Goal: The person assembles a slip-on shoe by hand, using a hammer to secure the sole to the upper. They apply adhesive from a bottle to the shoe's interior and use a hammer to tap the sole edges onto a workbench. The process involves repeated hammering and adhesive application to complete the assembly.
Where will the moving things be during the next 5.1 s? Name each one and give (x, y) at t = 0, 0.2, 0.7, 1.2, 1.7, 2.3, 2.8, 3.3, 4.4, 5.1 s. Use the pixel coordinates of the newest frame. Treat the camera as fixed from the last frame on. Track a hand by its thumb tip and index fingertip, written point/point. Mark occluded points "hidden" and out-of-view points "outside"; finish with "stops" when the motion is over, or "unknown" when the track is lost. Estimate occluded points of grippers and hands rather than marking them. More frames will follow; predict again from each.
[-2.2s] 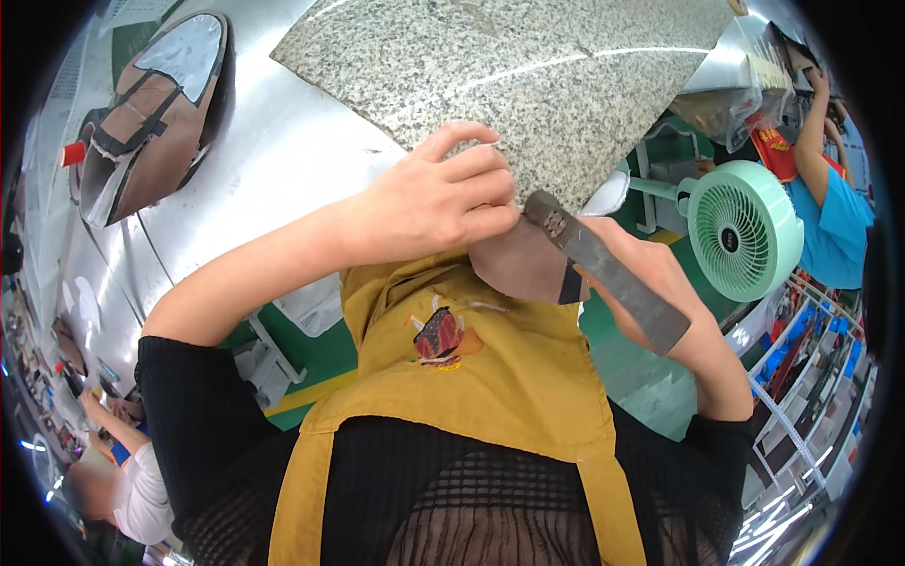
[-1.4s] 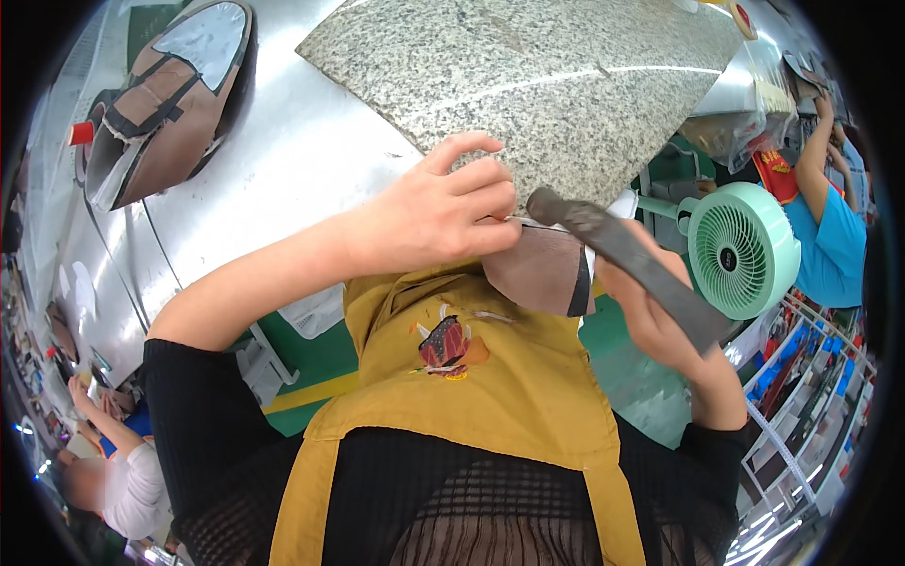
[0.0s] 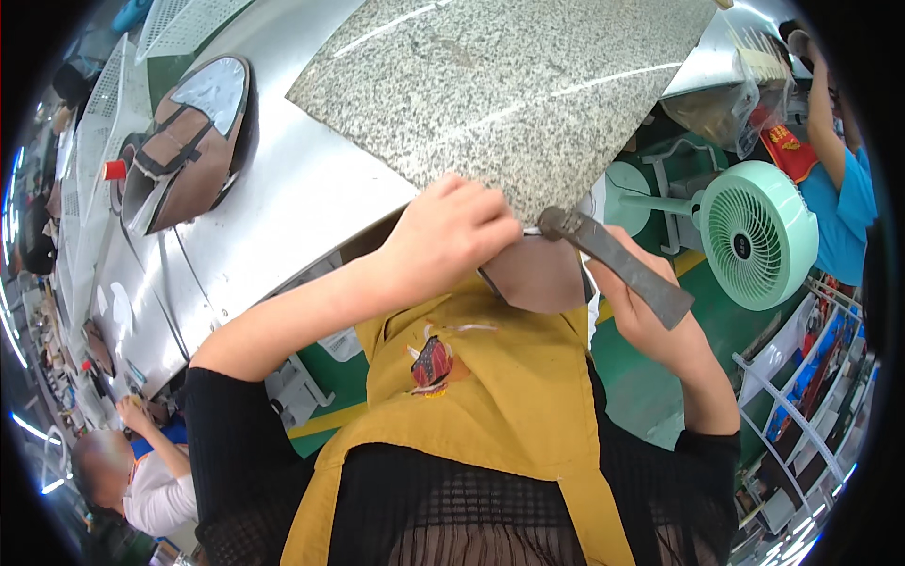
dark metal cobbler's hammer: (612, 256) (627, 269) (600, 272) (614, 275) (567, 290) (623, 242) (631, 259) (607, 267) (587, 273) (618, 263)
left hand: (498, 242)/(513, 228) (490, 248)/(511, 234) (483, 237)/(503, 227) (477, 240)/(499, 232) (473, 241)/(486, 236) (493, 245)/(493, 237) (498, 239)/(516, 226) (486, 245)/(505, 228) (476, 251)/(488, 236) (519, 226)/(521, 216)
right hand: (593, 274)/(584, 233) (593, 289)/(581, 238) (582, 279)/(570, 242) (571, 294)/(556, 239) (559, 292)/(541, 242) (594, 266)/(582, 236) (601, 268)/(590, 238) (585, 292)/(573, 240) (567, 291)/(552, 243) (600, 269)/(586, 237)

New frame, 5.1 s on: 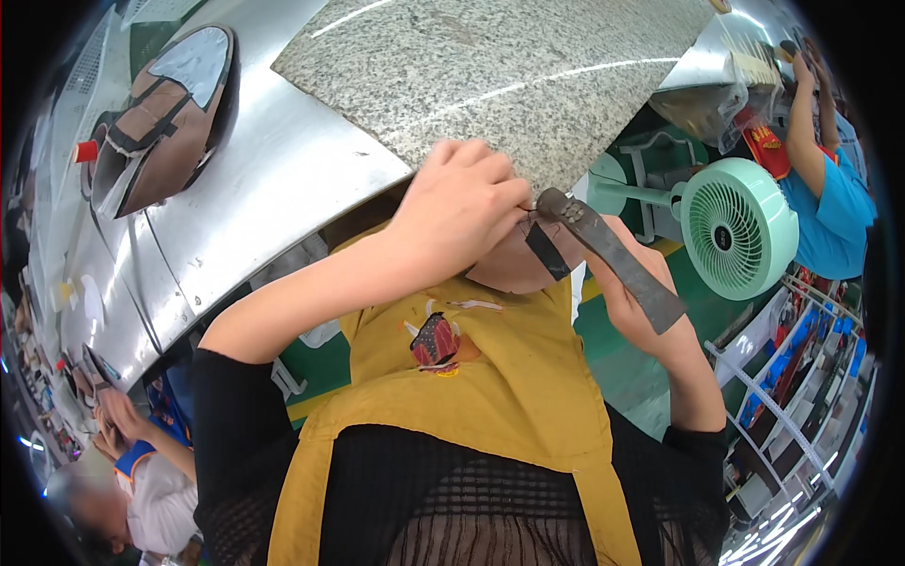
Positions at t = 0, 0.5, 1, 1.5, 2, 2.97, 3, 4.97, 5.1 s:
dark metal cobbler's hammer: (612, 250) (613, 249) (621, 253) (595, 247) (614, 256) (613, 268) (599, 264) (615, 251) (616, 256)
brown shoe upper with black straps: (526, 253) (529, 253) (525, 251) (512, 254) (519, 254) (529, 252) (528, 253) (497, 263) (497, 263)
left hand: (512, 210)/(514, 200) (495, 227)/(514, 211) (479, 231)/(502, 216) (466, 227)/(487, 210) (467, 230)/(489, 216) (489, 225)/(513, 208) (489, 226)/(514, 208) (508, 216)/(514, 210) (500, 219)/(510, 213)
right hand: (595, 256)/(581, 224) (586, 273)/(575, 221) (581, 264)/(569, 223) (569, 273)/(556, 221) (559, 282)/(550, 229) (587, 265)/(579, 225) (584, 265)/(576, 225) (599, 251)/(587, 237) (595, 258)/(584, 230)

